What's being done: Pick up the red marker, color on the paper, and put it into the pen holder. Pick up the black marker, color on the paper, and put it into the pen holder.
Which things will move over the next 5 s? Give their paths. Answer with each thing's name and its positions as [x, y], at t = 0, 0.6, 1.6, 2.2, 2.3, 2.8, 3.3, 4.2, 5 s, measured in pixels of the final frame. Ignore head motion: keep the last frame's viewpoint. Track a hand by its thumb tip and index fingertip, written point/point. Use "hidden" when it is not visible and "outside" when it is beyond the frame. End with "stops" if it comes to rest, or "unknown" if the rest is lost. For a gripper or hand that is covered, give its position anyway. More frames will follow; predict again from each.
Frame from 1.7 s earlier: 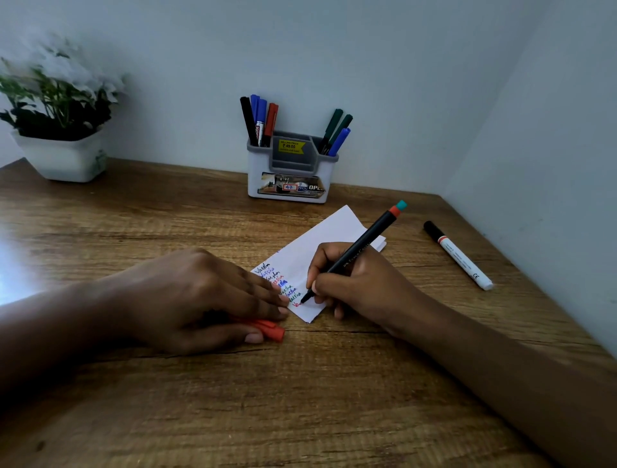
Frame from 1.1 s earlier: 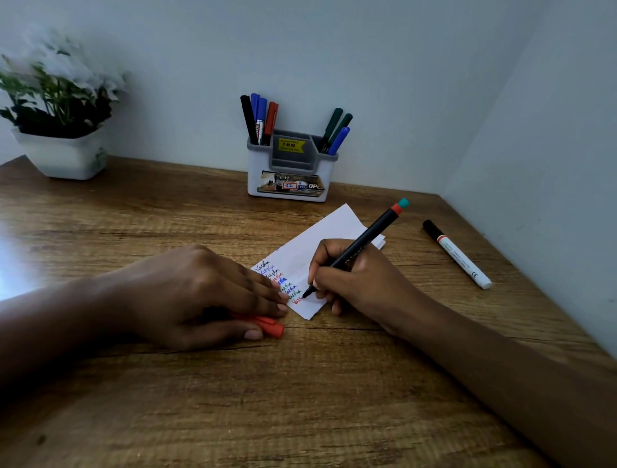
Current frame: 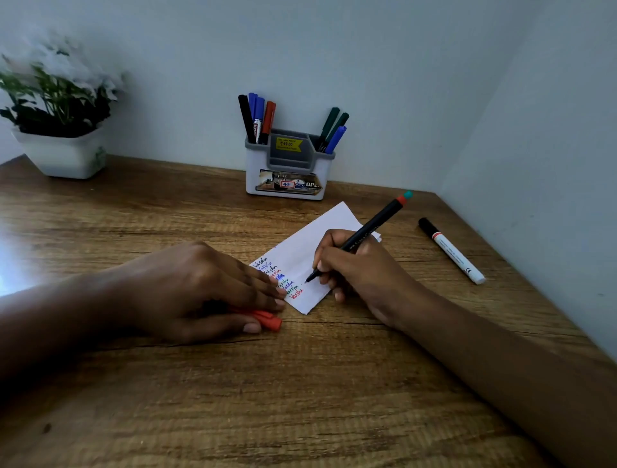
red marker with black barrel: [361, 234] [383, 220] [346, 229] [419, 157] [412, 131] [335, 104] [319, 138] [328, 136] [328, 136]
red marker cap: [263, 319] [272, 249] [292, 251] [363, 182] [383, 177] hidden hidden [333, 129] [333, 129]
black marker with white barrel: [452, 251] [452, 251] [452, 251] [452, 251] [452, 251] [452, 251] [452, 251] [451, 251] [349, 230]
black marker cap: [427, 227] [427, 227] [427, 227] [427, 227] [427, 227] [427, 227] [427, 227] [429, 227] [307, 225]
left hand: [263, 322]/[282, 306] [267, 259]/[294, 243] [298, 244]/[306, 278] [285, 179]/[288, 168] [266, 170]/[248, 138] [281, 174]/[246, 134] [280, 176]/[250, 138] [292, 275]/[312, 244] [330, 239]/[336, 196]
right hand: [312, 258]/[312, 268] [338, 229]/[322, 224] [312, 230]/[312, 237] [391, 153]/[383, 160] [392, 124]/[384, 142] [344, 97]/[347, 96] [317, 137]/[315, 124] [438, 244]/[455, 235] [364, 246]/[353, 232]

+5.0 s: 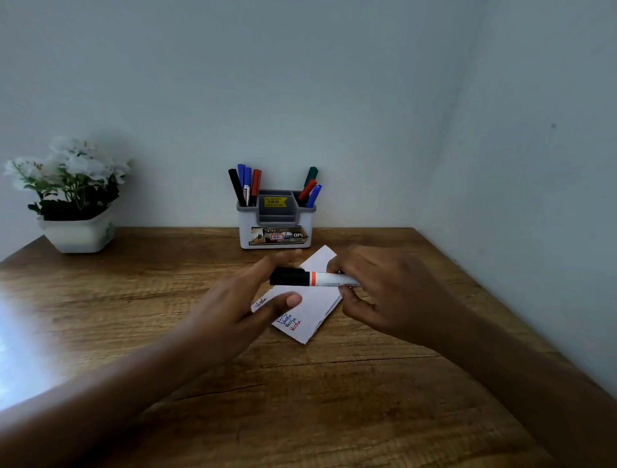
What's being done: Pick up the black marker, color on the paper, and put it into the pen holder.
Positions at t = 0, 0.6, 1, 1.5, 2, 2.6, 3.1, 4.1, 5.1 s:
black marker with white barrel: [323, 279] [323, 280] [322, 283] [326, 299] [384, 256] [344, 294] [336, 296] stops
black marker cap: [289, 277] [291, 279] [288, 283] [293, 297] [261, 344] [273, 357] stops
left hand: [303, 290]/[310, 251] [306, 291]/[304, 282] [294, 299]/[294, 280] [283, 300]/[288, 281] [256, 348]/[272, 323] [274, 365]/[299, 332] [274, 362]/[299, 333] stops
right hand: [337, 291]/[329, 279] [324, 289]/[326, 272] [317, 287]/[315, 278] [334, 285]/[336, 312] [375, 235]/[352, 222] [312, 311]/[308, 308] [302, 321]/[302, 317] [305, 318]/[305, 318] [307, 313]/[308, 316]

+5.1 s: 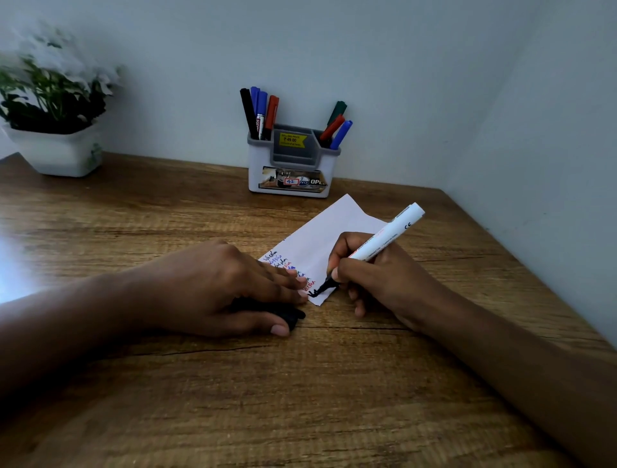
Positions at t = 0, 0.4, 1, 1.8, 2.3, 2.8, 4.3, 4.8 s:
black marker with white barrel: [371, 248] [372, 248] [384, 236] [409, 204] [372, 220] [390, 190] [326, 137] [332, 135]
black marker cap: [283, 316] [284, 315] [284, 314] [275, 234] [292, 238] [313, 217] hidden [337, 119]
left hand: [288, 322]/[313, 295] [288, 323]/[315, 294] [288, 323]/[313, 295] [290, 257]/[296, 239] [300, 251]/[310, 255] [332, 244]/[334, 205] [277, 164]/[251, 129] [270, 189]/[246, 165]
right hand: [326, 270]/[328, 273] [326, 266]/[328, 271] [339, 254]/[343, 261] [373, 205]/[351, 204] [346, 231]/[346, 226] [377, 196]/[349, 192] [316, 130]/[329, 122] [344, 232]/[339, 230]

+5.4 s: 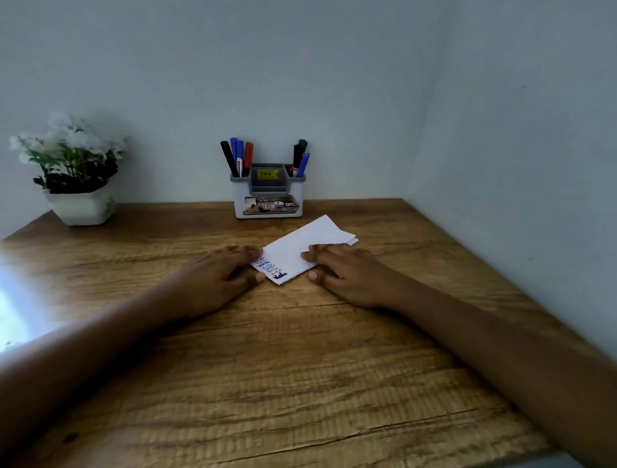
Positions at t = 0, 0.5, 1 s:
left hand: [265, 273]/[265, 245] [262, 270]/[264, 236] [267, 259]/[256, 240]
right hand: [308, 271]/[301, 250] [308, 271]/[307, 241] [307, 266]/[316, 238]

